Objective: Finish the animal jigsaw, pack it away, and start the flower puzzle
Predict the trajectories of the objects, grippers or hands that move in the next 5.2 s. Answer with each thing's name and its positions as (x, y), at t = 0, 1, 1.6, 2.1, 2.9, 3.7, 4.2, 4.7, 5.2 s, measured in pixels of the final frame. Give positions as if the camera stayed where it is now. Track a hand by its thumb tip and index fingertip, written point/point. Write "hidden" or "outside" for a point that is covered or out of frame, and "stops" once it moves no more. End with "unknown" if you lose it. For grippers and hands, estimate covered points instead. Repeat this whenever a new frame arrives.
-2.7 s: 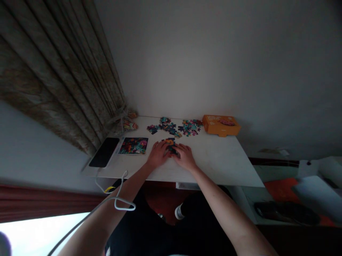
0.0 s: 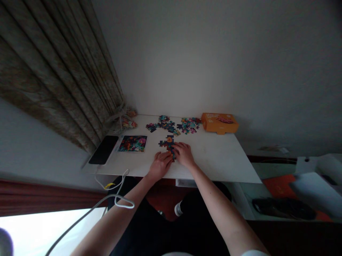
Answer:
dark red puzzle piece: hidden hidden hidden hidden (192, 121) (189, 128) (171, 151) (168, 149) (166, 151)
left hand: (170, 161)/(174, 159) (166, 163)/(169, 155) (167, 165)/(171, 155) (167, 164)/(170, 155) (167, 164)/(170, 155) (167, 164)/(170, 154) (166, 158)/(166, 149) (174, 155)/(173, 150) (166, 154)/(168, 150)
right hand: (174, 149)/(170, 146) (174, 150)/(171, 147) (174, 151)/(171, 147) (184, 122)/(184, 121) (189, 121)/(192, 120) (184, 129)/(188, 123) (170, 154)/(174, 147) (175, 147)/(171, 144) (174, 150)/(170, 147)

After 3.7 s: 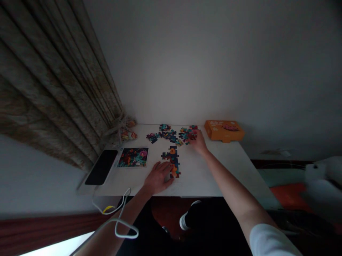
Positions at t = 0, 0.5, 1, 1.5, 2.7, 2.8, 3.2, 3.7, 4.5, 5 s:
dark red puzzle piece: (192, 137) (175, 164) (172, 161) (170, 163) (167, 164) (167, 164) hidden hidden hidden hidden
left hand: (172, 178)/(174, 167) (170, 172)/(170, 161) (179, 168)/(177, 162) (169, 167)/(172, 162) (166, 166)/(169, 163) (165, 166)/(170, 163) (167, 169)/(173, 162) stops
right hand: (187, 138)/(191, 132) (174, 168)/(178, 159) (179, 159)/(174, 156) (178, 162)/(174, 159) (171, 169)/(172, 160) (172, 169)/(172, 160) (172, 169)/(172, 160) (172, 169)/(173, 161) (185, 135)/(184, 133) (183, 131)/(184, 126)

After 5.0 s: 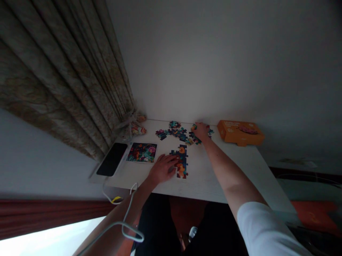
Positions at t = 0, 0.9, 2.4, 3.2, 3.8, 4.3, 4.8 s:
orange and green edge puzzle piece: (196, 128) (215, 140) (191, 175) (181, 183) stops
left hand: (174, 168)/(180, 162) (174, 168)/(180, 161) (174, 167)/(181, 161) (174, 168)/(180, 161) (174, 167)/(180, 161) (176, 158)/(179, 152) (191, 147)/(193, 142)
right hand: (193, 130)/(195, 124) (213, 136)/(215, 138) (192, 174)/(192, 171) (183, 182)/(180, 178) (208, 154)/(207, 154) (212, 149)/(213, 149) (204, 150)/(203, 144)

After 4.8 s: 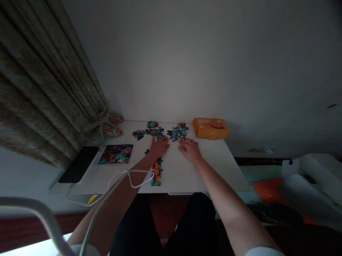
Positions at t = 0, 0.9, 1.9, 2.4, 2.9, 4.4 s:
green and pink edge puzzle piece: hidden (174, 140) (173, 162) (176, 164) (168, 178) (166, 181)
left hand: (168, 145)/(170, 140) (173, 144)/(172, 139) (169, 167)/(172, 160) (155, 186)/(158, 172) (157, 186)/(160, 175) (157, 187)/(163, 183)
right hand: (179, 147)/(179, 141) (182, 143)/(183, 137) (171, 164)/(172, 158) (174, 164)/(176, 160) (165, 176)/(167, 175) (166, 174)/(167, 176)

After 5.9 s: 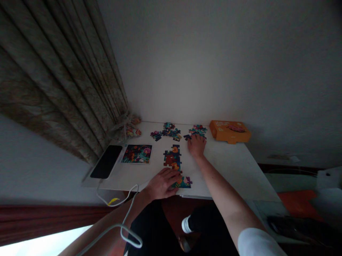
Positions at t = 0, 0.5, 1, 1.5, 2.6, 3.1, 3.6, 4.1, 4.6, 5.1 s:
teal leafy edge puzzle piece: hidden hidden hidden hidden hidden (161, 131) (156, 130) (161, 139) (168, 168) (172, 179)
left hand: (177, 189)/(182, 178) (176, 185)/(180, 176) (176, 185)/(180, 176) (161, 141)/(161, 134) (154, 135)/(152, 131) (162, 136)/(162, 129) (156, 129)/(155, 125) (163, 134)/(159, 132) (166, 166)/(164, 162) (168, 176)/(171, 174)
right hand: (189, 139)/(189, 136) (200, 143)/(203, 140) (196, 143)/(200, 139) (198, 142)/(199, 140) (196, 142)/(198, 139) (197, 142)/(198, 139) (197, 141)/(199, 139) (198, 141)/(200, 139) (193, 146)/(195, 144) (178, 172)/(175, 163)

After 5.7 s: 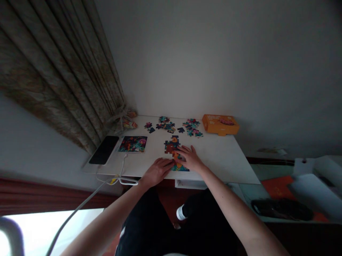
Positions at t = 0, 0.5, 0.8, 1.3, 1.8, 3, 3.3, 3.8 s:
reddish brown puzzle piece: hidden hidden hidden hidden (166, 120) (170, 120) (167, 143) (169, 156)
left hand: (169, 171)/(175, 165) (172, 172)/(177, 166) (171, 147)/(175, 144) (171, 122)/(172, 119) (164, 121)/(162, 121) (168, 121)/(167, 117) (166, 141)/(163, 138) (167, 154)/(169, 151)
right hand: (176, 159)/(174, 152) (176, 159)/(173, 152) (181, 150)/(180, 145) (182, 149)/(181, 146) (182, 150)/(181, 147) (178, 154)/(178, 148) (175, 160)/(175, 152) (176, 159)/(175, 152)

